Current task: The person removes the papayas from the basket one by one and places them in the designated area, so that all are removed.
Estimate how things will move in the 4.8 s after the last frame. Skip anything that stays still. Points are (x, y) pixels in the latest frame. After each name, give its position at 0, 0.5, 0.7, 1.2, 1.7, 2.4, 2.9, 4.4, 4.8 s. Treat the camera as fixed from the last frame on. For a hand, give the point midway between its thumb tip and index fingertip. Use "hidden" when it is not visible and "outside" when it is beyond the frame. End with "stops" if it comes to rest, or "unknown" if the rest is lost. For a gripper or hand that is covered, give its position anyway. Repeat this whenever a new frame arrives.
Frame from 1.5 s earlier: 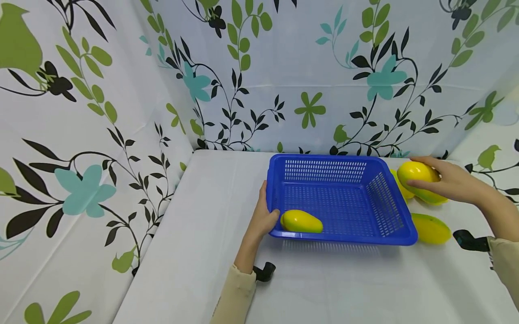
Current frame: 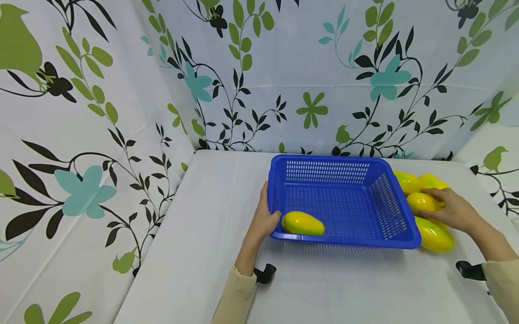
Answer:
yellow-green papaya: (303, 224) (303, 224) (303, 224) (303, 224) (303, 224) (303, 224) (303, 225) (333, 200) (356, 188)
right hand: (413, 201) (412, 196) (406, 184) (374, 172) (333, 173) (292, 191) (283, 211) (318, 194) (344, 180)

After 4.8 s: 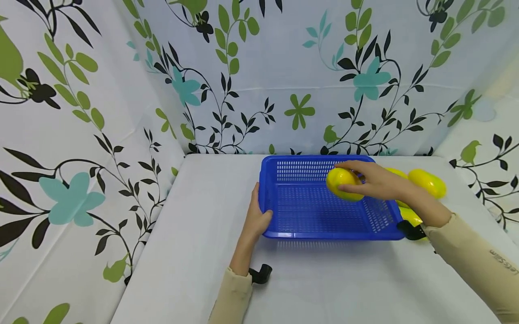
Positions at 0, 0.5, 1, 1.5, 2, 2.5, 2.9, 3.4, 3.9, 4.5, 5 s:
yellow-green papaya: (345, 184) (367, 182) (380, 183) (397, 186) (411, 190) (420, 194) (426, 198) (433, 201) (437, 205) (438, 212) (437, 217)
right hand: (333, 178) (356, 174) (369, 174) (388, 176) (402, 179) (410, 183) (417, 186) (424, 190) (429, 193) (430, 201) (427, 204)

